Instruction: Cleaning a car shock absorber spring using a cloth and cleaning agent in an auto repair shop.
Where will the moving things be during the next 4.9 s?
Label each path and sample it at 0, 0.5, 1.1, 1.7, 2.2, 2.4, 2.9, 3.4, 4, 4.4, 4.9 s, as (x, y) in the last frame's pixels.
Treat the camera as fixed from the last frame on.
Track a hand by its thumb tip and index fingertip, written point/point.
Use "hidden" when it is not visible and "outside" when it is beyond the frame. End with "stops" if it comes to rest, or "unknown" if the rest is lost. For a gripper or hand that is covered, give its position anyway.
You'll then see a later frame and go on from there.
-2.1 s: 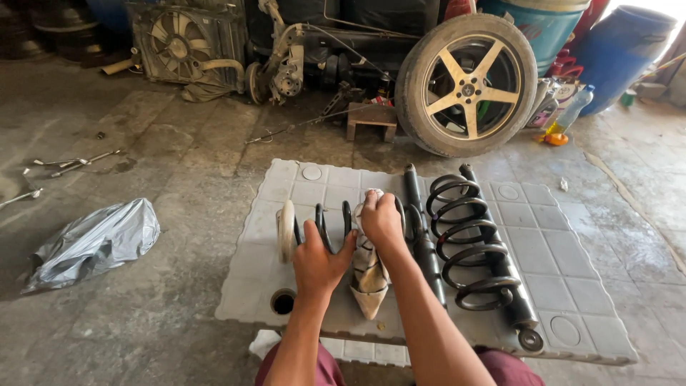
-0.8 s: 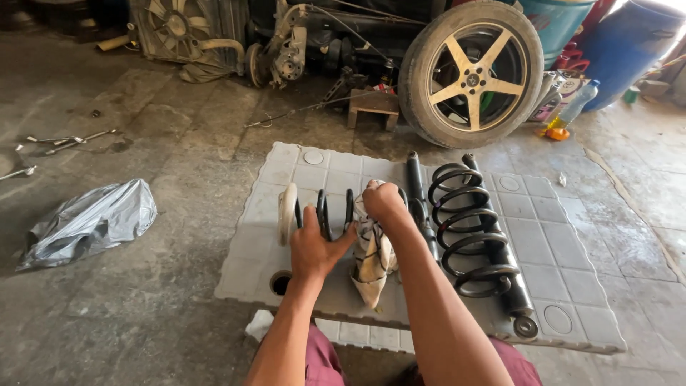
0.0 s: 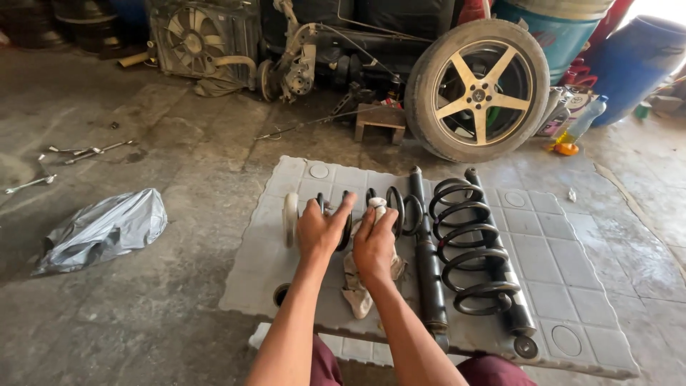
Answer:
dirty white checked cloth: (359, 270) (366, 258) (352, 266) (367, 261) (353, 270) (351, 266) (359, 263) (352, 265) (353, 261) (369, 250) (351, 263)
left hand: (352, 195)/(328, 209) (321, 218)/(323, 233) (322, 201)/(320, 219) (322, 217)/(322, 236) (322, 202)/(321, 220) (324, 193)/(321, 210) (319, 216)/(319, 235) (323, 202)/(319, 221) (334, 207)/(324, 192) (329, 215)/(313, 196) (314, 212)/(315, 200)
right hand: (359, 212)/(387, 207) (369, 187)/(382, 201) (365, 220)/(374, 220) (369, 187)/(370, 206) (365, 206)/(372, 216) (366, 220)/(377, 223) (363, 196)/(361, 221) (371, 211)/(371, 219) (370, 206)/(378, 208) (352, 190)/(363, 202) (358, 225)/(369, 214)

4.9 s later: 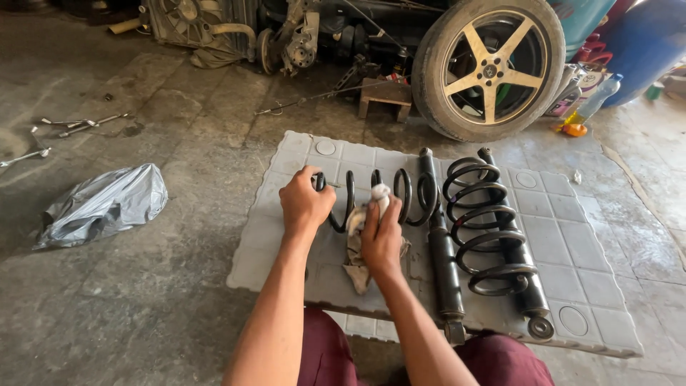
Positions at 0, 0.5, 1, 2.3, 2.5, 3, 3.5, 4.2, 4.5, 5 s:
black coil spring with pale end sleeve: (366, 200) (367, 205) (370, 203) (375, 207) (367, 212) (370, 205) (369, 204) (374, 207) (370, 204) (375, 213)
dirty white checked cloth: (361, 243) (369, 237) (366, 239) (365, 256) (372, 254) (374, 240) (358, 253) (373, 238) (359, 247) (371, 245)
left hand: (322, 190)/(322, 178) (327, 202)/(322, 179) (326, 194)/(324, 181) (326, 192)/(310, 173) (321, 200)/(298, 189) (328, 218)/(320, 182) (329, 203)/(321, 176) (333, 221)/(329, 184) (330, 198)/(323, 184) (340, 227)/(322, 193)
right hand: (368, 205)/(380, 193) (376, 174)/(380, 195) (378, 189)/(386, 184) (374, 211)/(385, 204) (365, 192)/(381, 199) (362, 174)/(375, 184) (365, 205)/(373, 205) (374, 166)/(373, 190) (370, 202)/(379, 204) (360, 176)/(366, 195)

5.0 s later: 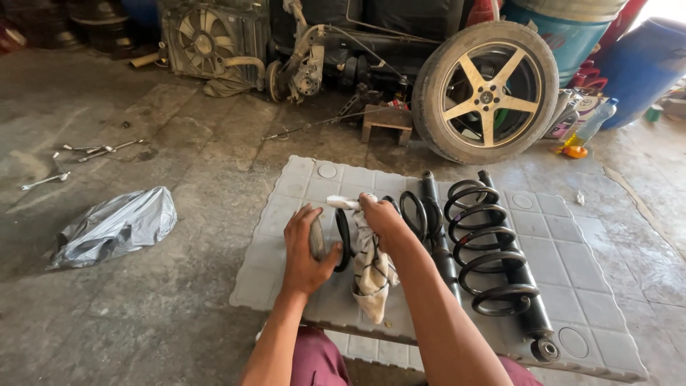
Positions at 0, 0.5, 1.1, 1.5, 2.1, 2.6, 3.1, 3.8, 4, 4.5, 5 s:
dirty white checked cloth: (370, 263) (362, 264) (353, 271) (363, 269) (356, 271) (352, 275) (358, 270) (362, 259) (357, 266) (350, 270) (353, 265)
left hand: (338, 243)/(321, 211) (325, 241)/(321, 214) (330, 235)/(321, 213) (328, 251)/(324, 219) (325, 231)/(319, 209) (325, 231)/(321, 210) (324, 240)/(323, 211) (323, 234)/(322, 215) (322, 224)/(321, 211) (322, 224)/(321, 210) (329, 219)/(326, 209)
right hand: (358, 196)/(364, 214) (361, 196)/(365, 217) (364, 230)/(365, 230) (370, 204)/(363, 220) (363, 222)/(366, 231) (359, 228)/(369, 229) (360, 208)/(360, 227) (360, 190)/(363, 213) (358, 205)/(368, 212) (355, 223)/(365, 221) (351, 201)/(366, 211)

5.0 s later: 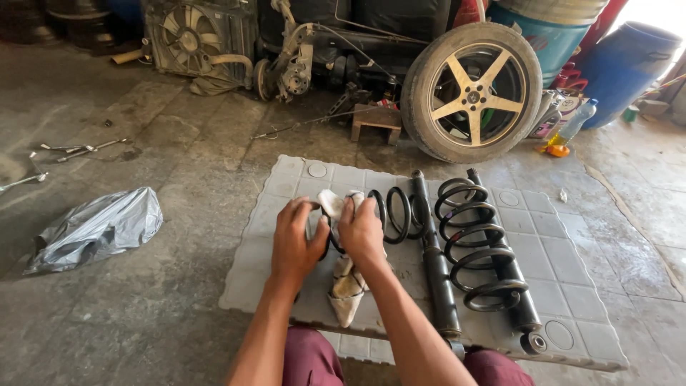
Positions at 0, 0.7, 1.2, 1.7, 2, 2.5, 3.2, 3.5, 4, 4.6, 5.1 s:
dirty white checked cloth: (346, 265) (346, 258) (336, 257) (329, 262) (329, 265) (347, 251) (330, 257) (327, 259) (327, 259) (340, 255) (334, 252)
left hand: (323, 219)/(320, 209) (324, 229)/(318, 226) (325, 216)/(316, 211) (325, 210)/(314, 215) (325, 213)/(313, 216) (326, 227)/(317, 216) (323, 210)/(315, 212) (323, 208)/(313, 217) (329, 190)/(310, 214) (335, 221)/(326, 203) (328, 217)/(321, 199)
right hand: (344, 201)/(359, 211) (337, 188)/(347, 201) (344, 191)/(350, 207) (333, 223)/(346, 208) (340, 221)/(346, 219) (341, 190)/(337, 204) (343, 202)/(344, 214) (340, 212)/(341, 218) (339, 211)/(340, 212) (331, 191)/(333, 208) (331, 189)/(342, 208)

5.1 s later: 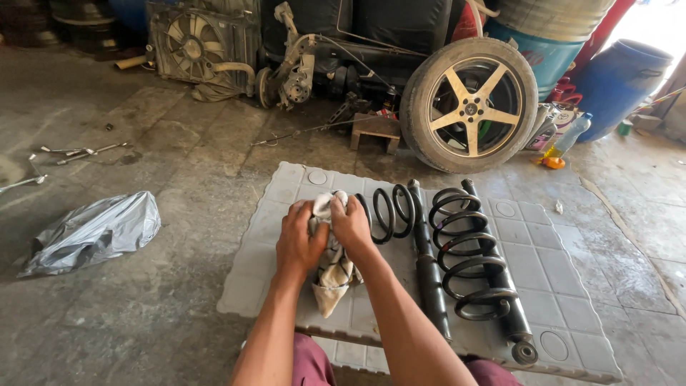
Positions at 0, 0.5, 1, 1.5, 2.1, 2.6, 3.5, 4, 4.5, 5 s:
dirty white checked cloth: (332, 259) (324, 262) (320, 262) (322, 265) (340, 270) (338, 273) (326, 274) (324, 273) (332, 279) (318, 270)
left hand: (327, 225)/(321, 207) (318, 210)/(318, 197) (315, 205)/(314, 211) (321, 208)/(313, 195) (322, 212)/(325, 228) (317, 204)/(318, 233) (301, 192)/(318, 220) (293, 196)/(318, 219) (326, 212)/(320, 238) (305, 193)/(307, 229)
right hand: (330, 198)/(340, 216) (332, 208)/(336, 216) (332, 216)/(336, 216) (333, 215)/(340, 222) (323, 207)/(333, 221) (330, 208)/(340, 223) (340, 231)/(340, 234) (339, 230)/(341, 234) (323, 216)/(331, 224) (321, 212)/(325, 228)

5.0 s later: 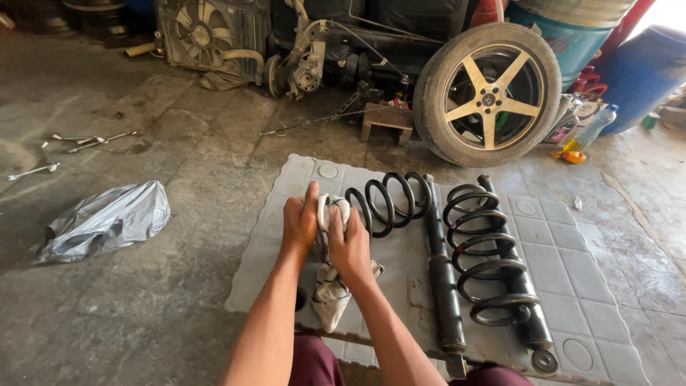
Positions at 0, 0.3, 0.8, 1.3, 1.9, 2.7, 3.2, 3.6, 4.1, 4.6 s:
black coil spring with pale end sleeve: (369, 208) (365, 206) (368, 211) (375, 220) (375, 219) (375, 216) (376, 217) stops
dirty white checked cloth: (330, 268) (326, 269) (330, 269) (340, 277) (329, 277) (366, 315) (337, 290) (337, 292) (355, 310) (340, 293)
left hand: (316, 187)/(319, 225) (308, 178)/(317, 211) (302, 175)/(316, 198) (317, 206)/(328, 228) (312, 201)/(324, 227) (321, 205)/(319, 228) (321, 205)/(314, 229) (318, 205)/(318, 230) (317, 203)/(321, 229) (317, 214)/(323, 236)
right hand: (334, 208)/(338, 224) (330, 216)/(332, 226) (320, 201)/(334, 215) (327, 207)/(339, 223) (335, 233)/(342, 226) (394, 302)/(408, 291) (348, 264)/(351, 251) (356, 263)/(358, 264) (388, 269)/(378, 274) (336, 272)/(354, 246)

